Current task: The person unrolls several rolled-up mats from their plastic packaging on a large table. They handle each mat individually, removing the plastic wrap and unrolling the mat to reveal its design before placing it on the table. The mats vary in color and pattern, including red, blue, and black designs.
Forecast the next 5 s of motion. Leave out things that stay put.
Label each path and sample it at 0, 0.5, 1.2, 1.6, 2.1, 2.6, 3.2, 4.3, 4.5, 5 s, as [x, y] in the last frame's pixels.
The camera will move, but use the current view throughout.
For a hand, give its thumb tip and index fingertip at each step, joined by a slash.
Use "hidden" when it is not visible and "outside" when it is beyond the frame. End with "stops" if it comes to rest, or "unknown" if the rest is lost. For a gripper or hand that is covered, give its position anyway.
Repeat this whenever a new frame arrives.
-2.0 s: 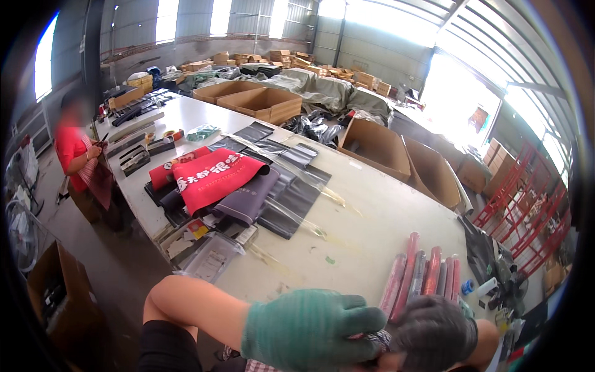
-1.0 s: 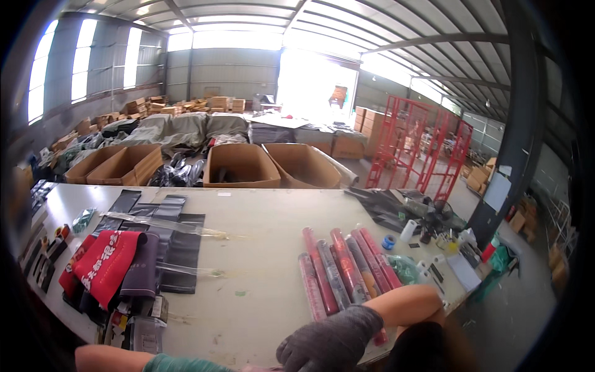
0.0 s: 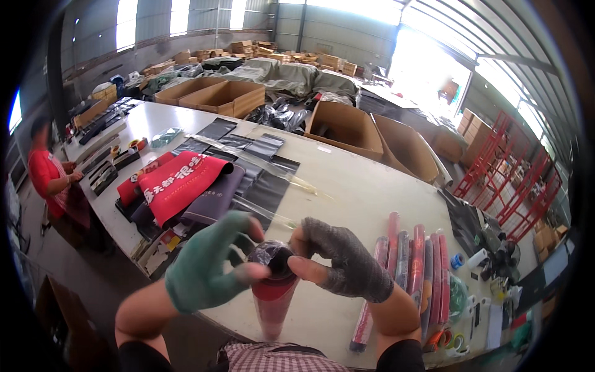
red mat with orange print and black backing: [273, 293] [286, 289] [342, 285] [304, 297] [279, 275] [285, 291] stops
clear plastic sleeve: [273, 290] [280, 318] [210, 357] hidden hidden hidden hidden hidden hidden hidden
strip of clear plastic film: hidden hidden [331, 291] [305, 295] [285, 271] [290, 286] [284, 288] stops
left hand: [268, 269]/[258, 243] [269, 305]/[274, 303] [166, 369]/[163, 367] outside [272, 302]/[267, 278] [269, 306]/[265, 289] stops
right hand: [297, 262]/[305, 252] [305, 299]/[304, 266] [420, 224]/[402, 214] [344, 256]/[345, 257] [307, 291]/[304, 296] [302, 292]/[303, 278] [298, 289]/[297, 286] [275, 275]/[275, 273] [284, 275]/[283, 273] [285, 279]/[285, 277]

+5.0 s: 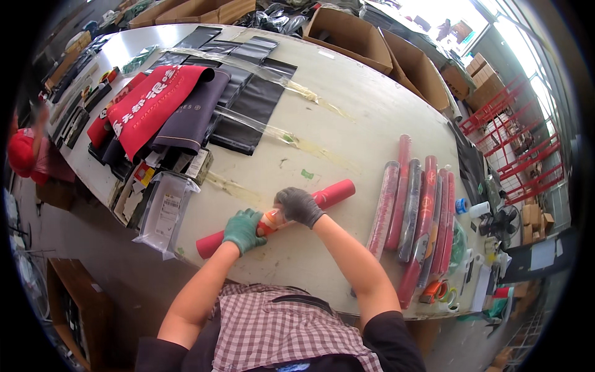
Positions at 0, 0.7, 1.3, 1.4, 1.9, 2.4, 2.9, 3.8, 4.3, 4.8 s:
red mat with orange print and black backing: [276, 219] [282, 220] [313, 233] [313, 233] [313, 233] [319, 221] [280, 206] [207, 98] [194, 106] [194, 106]
black mat with red and white print: [381, 219] [381, 219] [381, 219] [381, 219] [381, 219] [381, 219] [381, 219] [379, 226] [360, 214] [364, 191]
strip of clear plastic film: [278, 216] [280, 206] [184, 167] [155, 155] [368, 240] hidden hidden hidden hidden hidden
clear plastic sleeve: [381, 219] [381, 219] [381, 219] [381, 219] [381, 219] [381, 219] [381, 219] [379, 226] [360, 214] [364, 191]
left hand: [264, 239]/[259, 217] [272, 199]/[269, 199] [38, 164]/outside [56, 180]/[117, 35] [332, 265]/[345, 257] [291, 249]/[305, 214] [270, 195]/[266, 198] [183, 65]/[183, 61] [338, 215]/[334, 198] [363, 274]/[356, 165]
right hand: [281, 207]/[280, 203] [293, 191]/[292, 188] [282, 201]/[284, 191] [285, 200]/[285, 200] [341, 263]/[351, 246] [334, 343]/[334, 341] [343, 301]/[338, 292] [364, 264]/[378, 257] [347, 256]/[347, 239] [318, 249]/[389, 206]

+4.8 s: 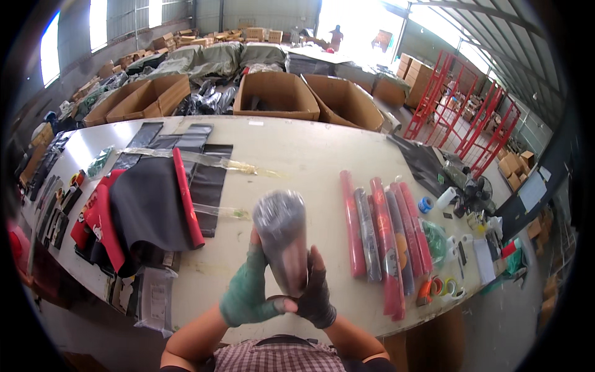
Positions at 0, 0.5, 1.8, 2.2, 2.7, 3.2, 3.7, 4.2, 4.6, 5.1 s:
black mat with red and white print: [284, 244] [324, 285] [380, 307] [384, 340] [380, 338] [275, 250] [280, 274] [272, 273] [252, 282] [274, 262]
clear plastic sleeve: [284, 244] [324, 285] [380, 307] [385, 336] [358, 333] [281, 289] [281, 301] [269, 303] [246, 353] outside
left hand: [295, 306]/[261, 229] [318, 329]/[320, 286] [362, 332]/[371, 298] [367, 362]/[378, 340] [333, 337]/[318, 330] [258, 304]/[253, 312] [284, 317]/[283, 306] [274, 333]/[271, 331] outside outside
right hand: [270, 297]/[312, 247] [306, 323]/[305, 268] [392, 329]/[386, 300] [391, 350]/[378, 336] [421, 340]/[415, 324] [296, 318]/[303, 321] [282, 316]/[287, 318] [261, 251]/[276, 221] [246, 248]/[259, 219] [274, 228]/[293, 210]

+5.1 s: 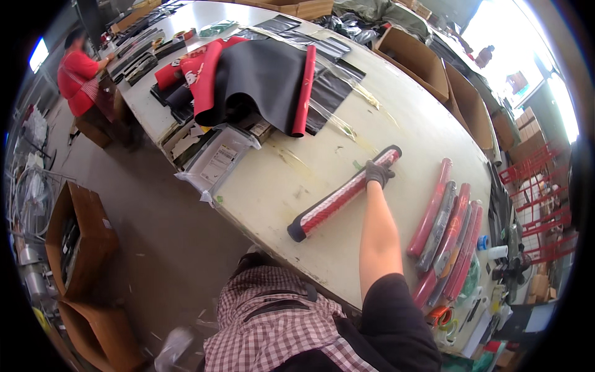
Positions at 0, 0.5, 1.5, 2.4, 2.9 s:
black mat with red and white print: [345, 194] [335, 190] [335, 224] [334, 224] [337, 219]
left hand: [144, 332]/[144, 334] [206, 275]/[200, 274] [307, 233]/[312, 209] [310, 232]/[313, 207] [306, 226]/[319, 203]
right hand: [368, 163]/[393, 159] [351, 183]/[342, 170] [340, 233]/[346, 228] [337, 231]/[338, 228] [341, 220]/[346, 214]

